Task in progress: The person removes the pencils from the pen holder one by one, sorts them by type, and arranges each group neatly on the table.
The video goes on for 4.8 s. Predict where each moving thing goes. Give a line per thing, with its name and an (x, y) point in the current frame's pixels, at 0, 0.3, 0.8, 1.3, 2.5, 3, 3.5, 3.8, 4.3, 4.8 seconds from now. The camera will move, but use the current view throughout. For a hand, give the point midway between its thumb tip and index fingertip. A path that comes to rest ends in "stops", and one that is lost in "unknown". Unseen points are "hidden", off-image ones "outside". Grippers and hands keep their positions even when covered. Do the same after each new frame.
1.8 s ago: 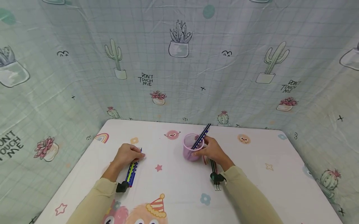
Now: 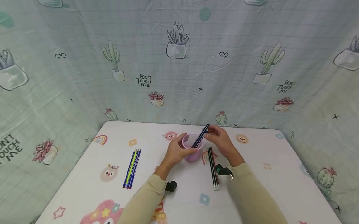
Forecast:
black striped pencil: (200, 137) (200, 137) (200, 135) (207, 123) (219, 143) (221, 150) (221, 156) (221, 159) (219, 164) (218, 167)
right hand: (204, 132) (205, 125) (206, 121) (216, 108) (221, 119) (218, 126) (216, 133) (215, 136) (213, 141) (212, 145)

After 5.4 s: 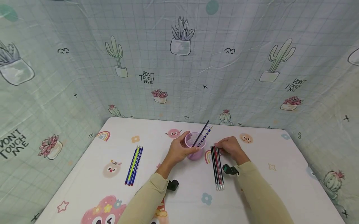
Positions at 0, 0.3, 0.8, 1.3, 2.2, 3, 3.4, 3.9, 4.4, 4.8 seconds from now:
blue dotted pencil: (204, 138) (204, 138) (204, 138) (204, 138) (204, 138) (204, 138) (204, 138) (207, 135) (196, 130) (182, 124)
left hand: (193, 140) (193, 139) (193, 140) (193, 141) (193, 140) (192, 139) (198, 136) (204, 137) (196, 126) (181, 116)
right hand: (215, 146) (215, 146) (215, 147) (215, 148) (214, 146) (195, 145) (195, 146) (199, 145) (195, 146) (195, 146)

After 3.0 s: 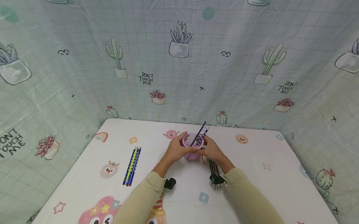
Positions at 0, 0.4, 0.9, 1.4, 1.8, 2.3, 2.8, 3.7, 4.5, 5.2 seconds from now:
blue dotted pencil: (201, 138) (201, 138) (204, 135) (193, 129) (180, 124) (155, 132) (143, 147) (136, 164) stops
left hand: (190, 139) (195, 135) (201, 137) (193, 126) (179, 116) (154, 123) (144, 137) (138, 154) stops

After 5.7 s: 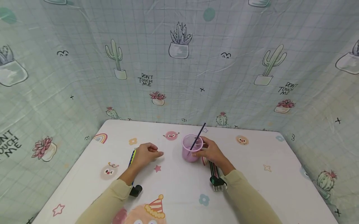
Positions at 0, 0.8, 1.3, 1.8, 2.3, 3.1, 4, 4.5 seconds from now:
dark navy pencil with eraser: (198, 136) (198, 136) (198, 136) (198, 136) (198, 135) (206, 127) (218, 129) (220, 139)
left hand: (159, 153) (188, 144) (191, 143) stops
right hand: (192, 147) (192, 146) (195, 145) (200, 129) (201, 125) (214, 114) (223, 114) (221, 122)

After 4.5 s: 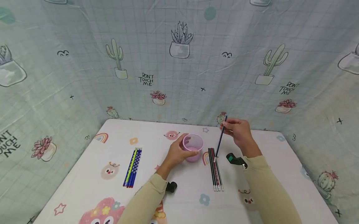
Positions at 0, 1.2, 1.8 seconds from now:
dark navy pencil with eraser: (220, 139) (222, 152) (222, 160)
right hand: (222, 122) (218, 136) (216, 143)

